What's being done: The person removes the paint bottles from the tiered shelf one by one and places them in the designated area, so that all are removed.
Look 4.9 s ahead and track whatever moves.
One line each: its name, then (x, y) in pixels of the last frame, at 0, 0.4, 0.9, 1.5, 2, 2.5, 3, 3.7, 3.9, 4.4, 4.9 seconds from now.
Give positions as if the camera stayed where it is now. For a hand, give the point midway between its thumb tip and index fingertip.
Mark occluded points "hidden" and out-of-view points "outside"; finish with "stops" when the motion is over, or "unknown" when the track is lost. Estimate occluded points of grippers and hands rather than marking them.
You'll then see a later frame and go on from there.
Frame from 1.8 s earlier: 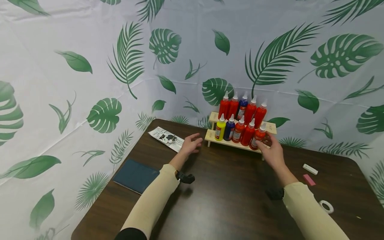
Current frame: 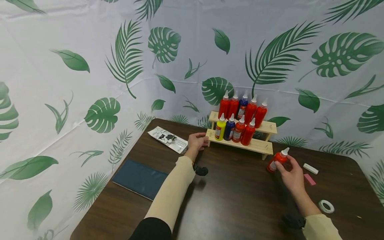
red paint bottle: (248, 133) (248, 133) (248, 133) (248, 133) (248, 132) (250, 134) (264, 152) (279, 172) stops
right hand: (282, 158) (280, 158) (285, 146) (258, 129) (251, 127) (255, 129) (269, 149) (284, 169) (284, 169) (286, 166) (275, 139)

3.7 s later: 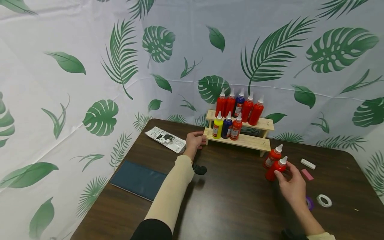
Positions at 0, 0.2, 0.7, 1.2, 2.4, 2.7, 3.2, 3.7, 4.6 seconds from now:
orange-red paint bottle: (236, 128) (236, 128) (236, 128) (236, 128) (236, 127) (238, 130) (249, 153) (272, 181) (279, 183)
right hand: (282, 166) (281, 165) (283, 162) (272, 136) (239, 125) (241, 129) (252, 151) (275, 180) (283, 181)

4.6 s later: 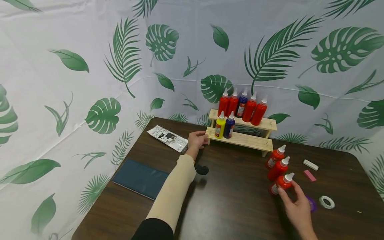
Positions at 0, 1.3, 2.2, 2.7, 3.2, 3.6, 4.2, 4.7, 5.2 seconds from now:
dark blue paint bottle: (229, 126) (229, 126) (245, 134) (258, 150) stops
right hand: (285, 182) (236, 123) (246, 133) (262, 148) (263, 149) (262, 148) (244, 129) (224, 120) (222, 124)

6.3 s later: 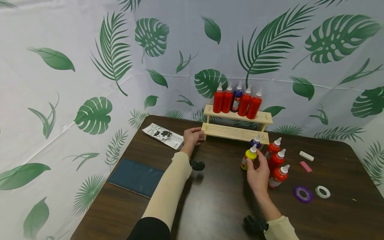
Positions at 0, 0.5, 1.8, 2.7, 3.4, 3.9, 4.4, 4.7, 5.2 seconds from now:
red paint bottle: (254, 106) (254, 106) (254, 106) (254, 107) (273, 107) (270, 145) (256, 170) stops
right hand: (253, 154) (257, 154) (263, 102) (260, 100) (279, 100) (276, 141) (259, 166) stops

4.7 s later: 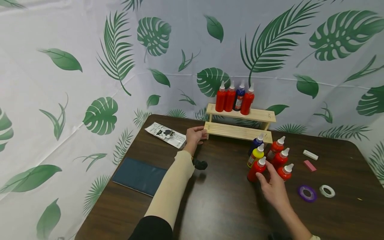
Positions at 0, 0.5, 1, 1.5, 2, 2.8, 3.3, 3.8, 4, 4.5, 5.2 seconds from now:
red paint bottle: (247, 101) (247, 101) (247, 101) (247, 101) (247, 101) (250, 104) (258, 101) (275, 145) (280, 167) (284, 191) (282, 193)
right hand: (261, 166) (261, 165) (263, 159) (265, 113) (256, 97) (255, 96) (265, 93) (282, 139) (286, 163) (290, 189) (287, 190)

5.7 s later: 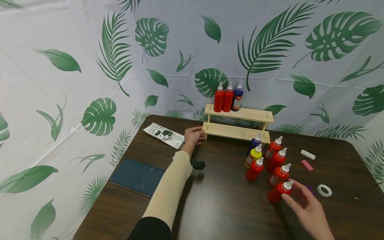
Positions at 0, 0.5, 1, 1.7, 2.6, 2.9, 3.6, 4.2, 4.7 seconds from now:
dark blue paint bottle: (237, 97) (237, 97) (237, 97) (237, 96) (241, 104) (250, 109) (266, 164) (257, 181) (256, 183)
right hand: (287, 186) (286, 151) (250, 105) (239, 91) (244, 96) (252, 103) (268, 159) (259, 178) (259, 179)

